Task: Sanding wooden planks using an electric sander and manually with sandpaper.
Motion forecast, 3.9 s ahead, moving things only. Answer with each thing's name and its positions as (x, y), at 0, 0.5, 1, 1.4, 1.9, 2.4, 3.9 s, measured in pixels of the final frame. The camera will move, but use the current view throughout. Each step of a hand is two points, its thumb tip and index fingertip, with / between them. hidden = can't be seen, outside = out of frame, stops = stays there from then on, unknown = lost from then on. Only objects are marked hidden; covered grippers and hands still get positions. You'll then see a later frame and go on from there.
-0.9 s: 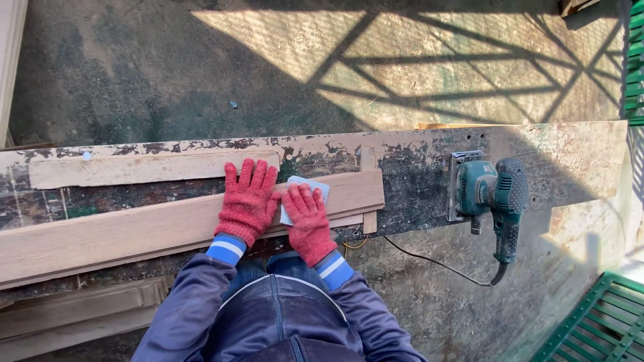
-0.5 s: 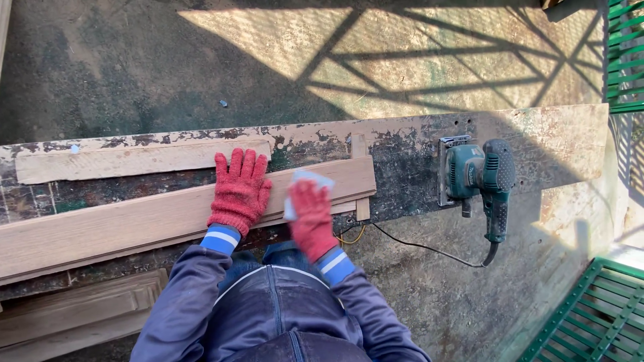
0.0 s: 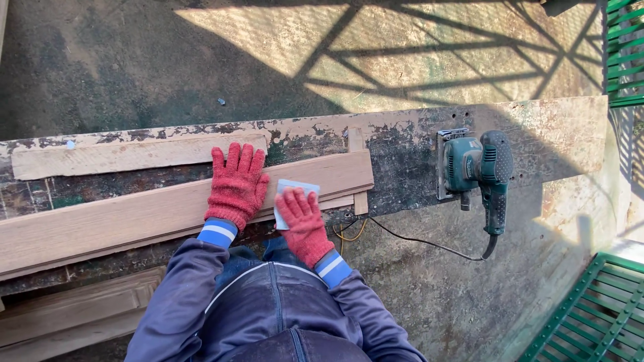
folded pale blue sandpaper: (296, 201) (363, 176) (284, 206) (257, 209) (250, 213) (301, 201) (265, 170)
left hand: (266, 179)/(260, 154) (169, 177)/(131, 156) (154, 183)/(120, 168) (154, 186)/(128, 168) (150, 191)/(122, 168) (155, 190)/(131, 168) (156, 179)/(126, 169)
right hand: (284, 217)/(288, 191) (355, 191)/(361, 183) (279, 220)/(285, 212) (258, 220)/(260, 214) (257, 217)/(256, 210) (304, 209)/(305, 200) (266, 171)/(262, 167)

